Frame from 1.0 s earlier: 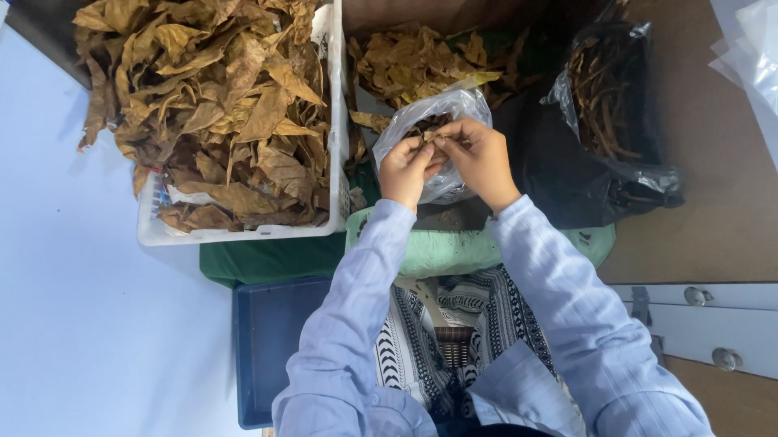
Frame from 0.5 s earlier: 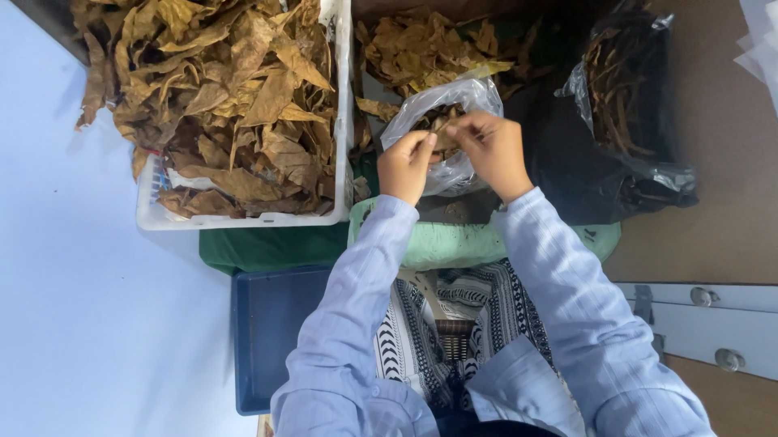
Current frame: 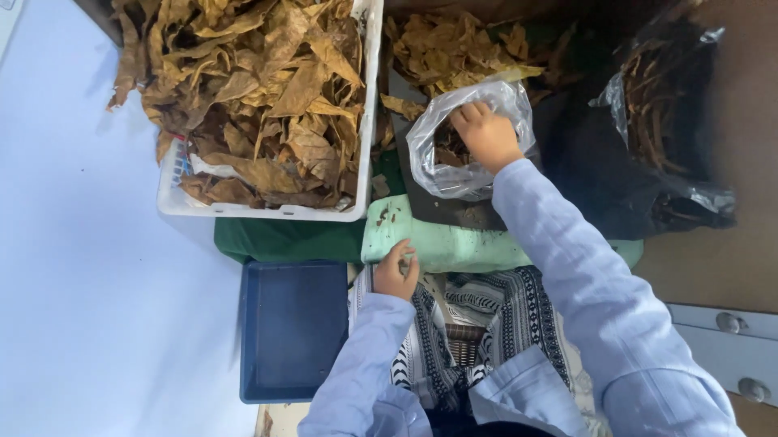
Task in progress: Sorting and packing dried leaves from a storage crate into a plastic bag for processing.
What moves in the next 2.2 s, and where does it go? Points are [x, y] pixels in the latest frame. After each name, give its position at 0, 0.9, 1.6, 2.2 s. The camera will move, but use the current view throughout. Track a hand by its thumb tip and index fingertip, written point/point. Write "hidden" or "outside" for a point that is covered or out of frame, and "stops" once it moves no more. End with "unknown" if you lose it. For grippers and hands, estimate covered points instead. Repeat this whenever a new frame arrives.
long yellow dried leaf: [325, 108] [312, 112] [293, 83] [429, 80]
left hand: [413, 254]/[409, 238] [418, 257]/[410, 240] [421, 257]/[413, 242] [420, 249]/[425, 245]
right hand: [461, 117]/[461, 118] [357, 151]/[356, 136] [341, 81]/[341, 80] [521, 25]/[515, 28]

